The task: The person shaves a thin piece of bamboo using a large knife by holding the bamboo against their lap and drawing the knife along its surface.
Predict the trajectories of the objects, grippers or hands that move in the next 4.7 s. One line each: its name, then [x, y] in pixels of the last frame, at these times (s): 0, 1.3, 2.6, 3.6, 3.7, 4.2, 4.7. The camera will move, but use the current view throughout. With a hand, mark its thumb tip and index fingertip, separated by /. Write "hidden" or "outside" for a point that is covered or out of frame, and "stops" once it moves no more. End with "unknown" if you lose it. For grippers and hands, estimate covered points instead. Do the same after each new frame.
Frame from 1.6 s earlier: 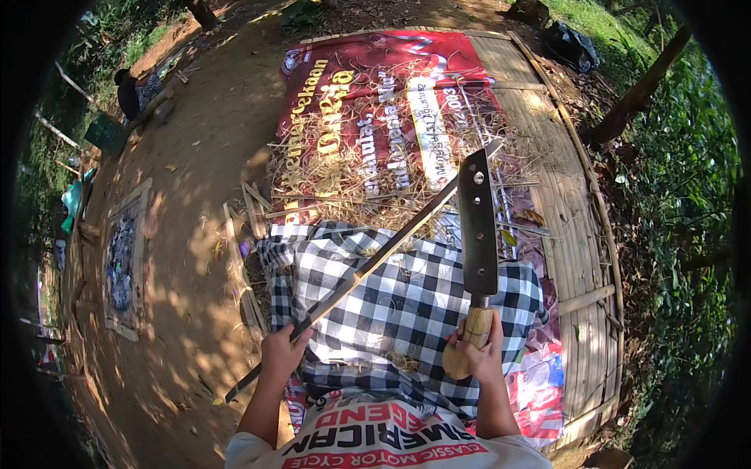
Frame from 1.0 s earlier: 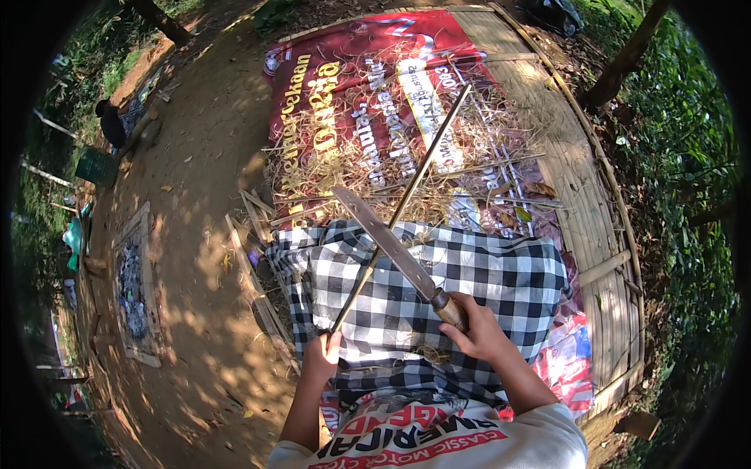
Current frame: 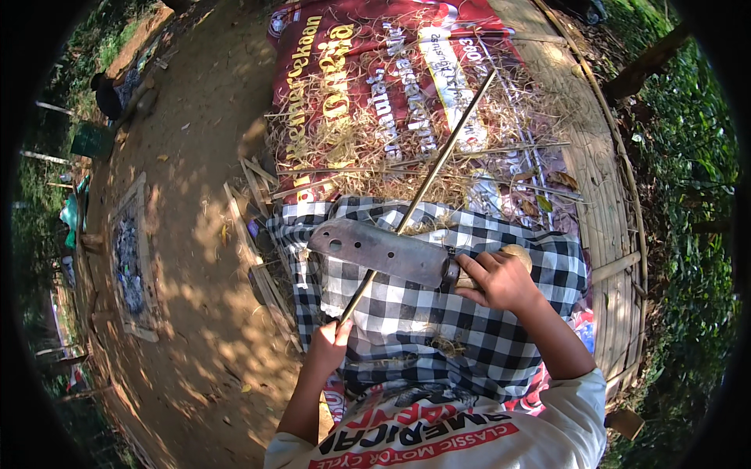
large knife with wooden handle: [405, 258] [567, 163] [440, 204] [430, 194] [445, 179] [486, 147] [446, 179]
right hand: [462, 291]/[464, 256] [574, 217]/[585, 204] [489, 234]/[504, 208] [473, 224]/[498, 209] [485, 214]/[508, 198] [513, 191]/[532, 185] [487, 209]/[509, 197]

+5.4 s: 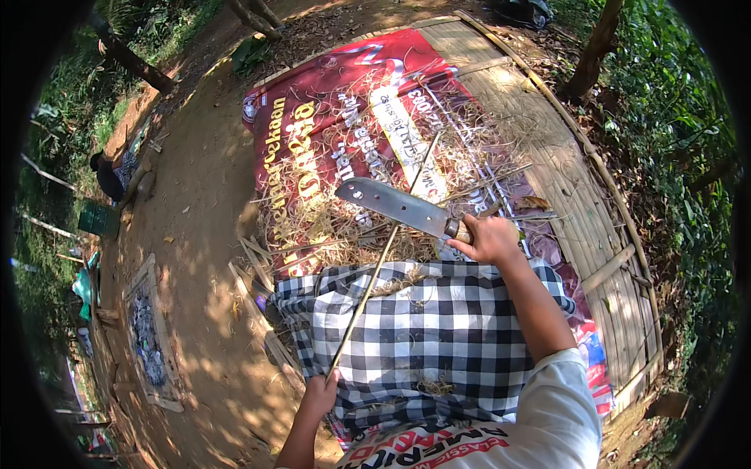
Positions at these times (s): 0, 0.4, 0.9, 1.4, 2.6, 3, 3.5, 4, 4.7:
large knife with wooden handle: [418, 213] [432, 199] [476, 178] [453, 166] [390, 274] [364, 290] [381, 269] [381, 255] [409, 207]
thin bamboo strip: [380, 264] [378, 268] [386, 260] [368, 284] [369, 295] [372, 270] [365, 290] [368, 279] [372, 267]
right hand: [451, 242]/[472, 228] [460, 234]/[479, 225] [489, 208]/[508, 218] [469, 217]/[480, 220] [430, 289]/[450, 267] [409, 307]/[428, 282] [420, 285]/[440, 264] [420, 278]/[444, 261] [444, 231]/[466, 220]

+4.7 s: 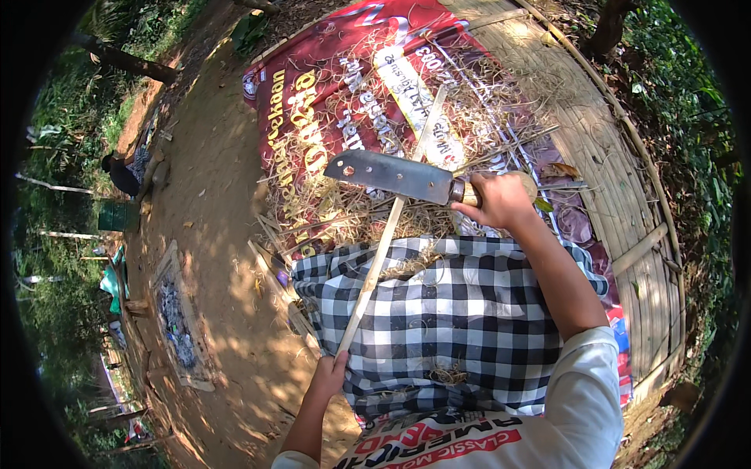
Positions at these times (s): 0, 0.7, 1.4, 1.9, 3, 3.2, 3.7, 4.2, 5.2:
large knife with wooden handle: [417, 181] [422, 175] [435, 159] [435, 154] [382, 217] [410, 177] [389, 201] [452, 135] [525, 114]
right hand: [457, 206]/[483, 191] [461, 199]/[484, 183] [463, 196]/[487, 186] [463, 187]/[492, 180] [427, 239]/[453, 217] [451, 204]/[474, 185] [431, 225]/[457, 204] [476, 181]/[501, 177] [522, 156]/[524, 164]

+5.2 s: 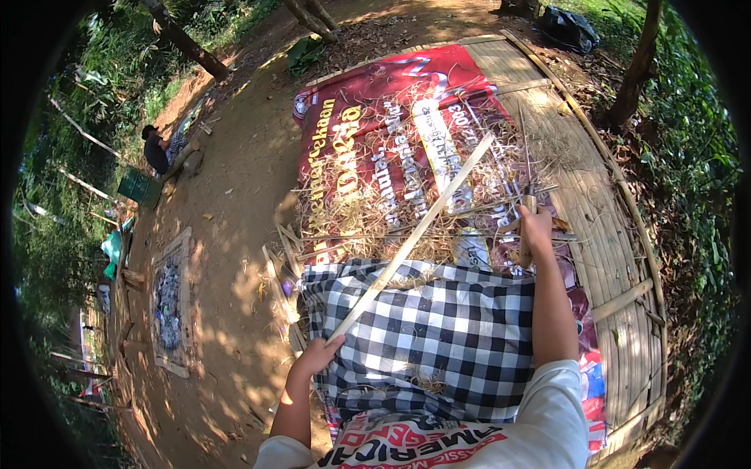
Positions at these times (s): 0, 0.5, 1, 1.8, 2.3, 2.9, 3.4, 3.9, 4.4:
large knife with wooden handle: [527, 170] [454, 178] [481, 193] [527, 244] [523, 250] [472, 259] [449, 266] [446, 266] [444, 263]
thin bamboo strip: [397, 260] [386, 271] [392, 285] [405, 305] [409, 298] [407, 298] [406, 301] [403, 298] [395, 295]
right hand: [520, 205]/[521, 213] [484, 238]/[486, 236] [493, 237]/[494, 243] [528, 314]/[536, 298] [518, 327]/[524, 315] [500, 330]/[508, 318] [481, 333]/[489, 323] [474, 337]/[480, 327] [475, 335]/[479, 323]

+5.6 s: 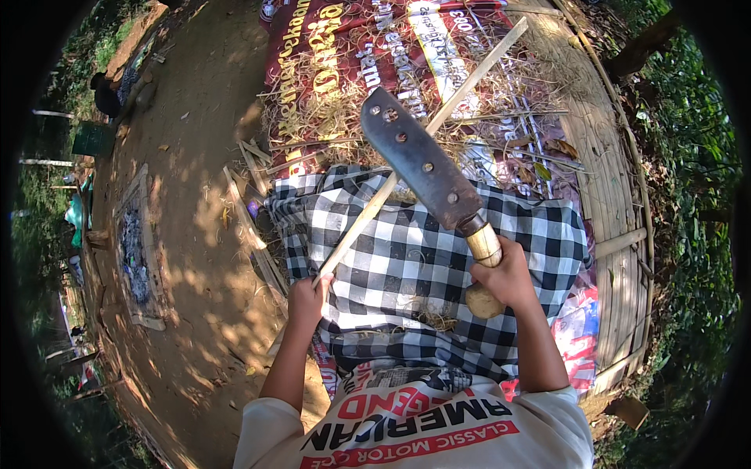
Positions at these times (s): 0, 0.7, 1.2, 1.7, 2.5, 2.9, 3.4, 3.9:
large knife with wooden handle: [434, 179] [451, 208] [464, 197] [482, 178] [500, 179] [498, 172] [421, 228] [404, 235]
thin bamboo strip: [378, 200] [373, 218] [386, 209] [392, 224] [401, 211] [398, 211] [411, 212] [405, 208]
left hand: [328, 278]/[322, 288] [332, 274]/[319, 280] [337, 278]/[325, 286] [334, 293]/[322, 305] stops
right hand: [471, 274]/[475, 258] [470, 294]/[476, 281] [474, 290]/[482, 270] [491, 266]/[501, 255] [498, 276]/[503, 262] [492, 272]/[497, 259] [459, 301]/[459, 283] [446, 314]/[442, 291]

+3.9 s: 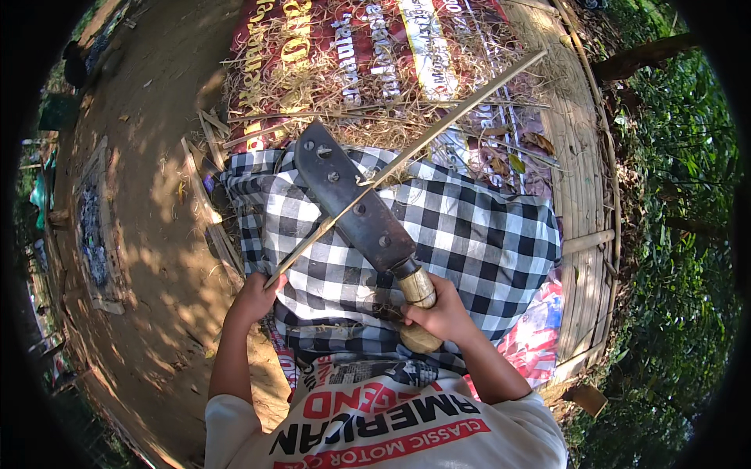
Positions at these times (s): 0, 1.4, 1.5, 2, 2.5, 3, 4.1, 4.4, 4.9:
large knife with wooden handle: [366, 219] [491, 184] [508, 186] [497, 185] [496, 188] [494, 186] [499, 189] stops
thin bamboo strip: [367, 189] [345, 186] [350, 178] [331, 207] [336, 189] [336, 193] [345, 183] [348, 174] [292, 168]
left hand: [286, 274]/[273, 291] [290, 264]/[274, 276] [292, 252]/[274, 259] [300, 240]/[287, 241] [289, 259]/[274, 276] [281, 250]/[265, 254] [305, 242]/[287, 250] [306, 243]/[286, 238] [247, 288]/[229, 292]
right hand: [409, 306]/[405, 281] [474, 278]/[479, 263] [484, 276]/[490, 263] [480, 270]/[485, 257] [479, 269]/[485, 256] [480, 267]/[484, 256] [472, 272]/[485, 251] [475, 275]/[487, 250] [476, 277]/[485, 252]

